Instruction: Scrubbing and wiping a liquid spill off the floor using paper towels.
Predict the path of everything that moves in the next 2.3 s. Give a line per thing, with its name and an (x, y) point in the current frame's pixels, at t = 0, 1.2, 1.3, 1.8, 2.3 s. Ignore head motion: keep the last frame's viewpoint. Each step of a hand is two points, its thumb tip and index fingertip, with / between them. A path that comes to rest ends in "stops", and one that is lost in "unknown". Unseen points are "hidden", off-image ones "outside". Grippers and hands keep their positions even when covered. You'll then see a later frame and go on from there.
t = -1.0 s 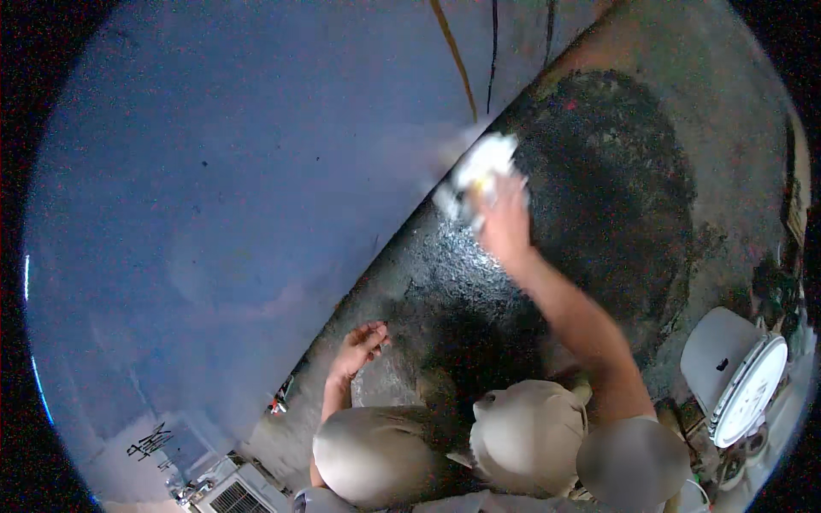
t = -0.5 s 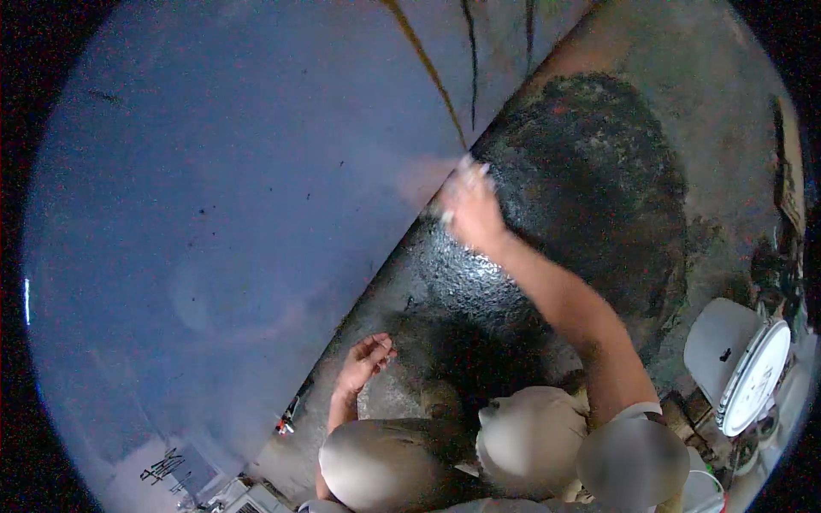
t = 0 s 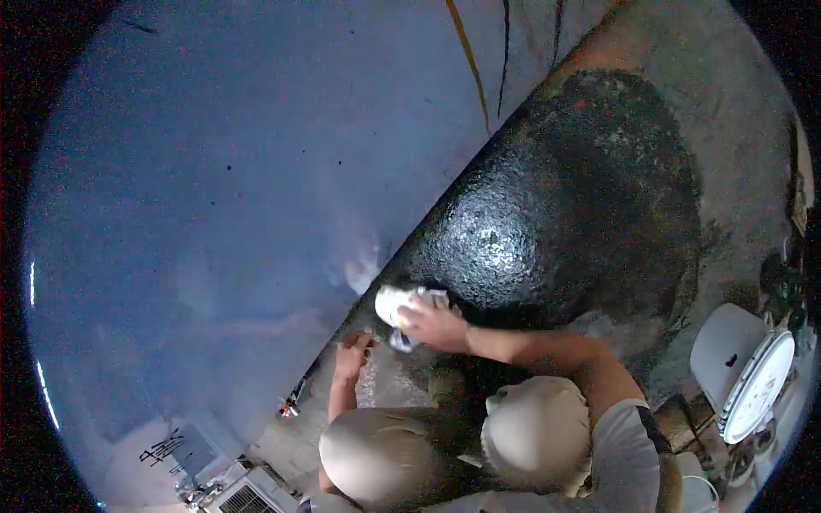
wad of white paper towels: (407, 312) (434, 254) (442, 229) (521, 147) (686, 98)
left hand: (374, 335)/(377, 341) (381, 371)/(387, 379) (377, 371)/(384, 378) (382, 343)/(388, 349) (456, 368)/(454, 374)
right hand: (424, 328)/(412, 322) (442, 272)/(433, 267) (460, 252)/(447, 243) (528, 192)/(524, 162) (656, 113)/(666, 84)

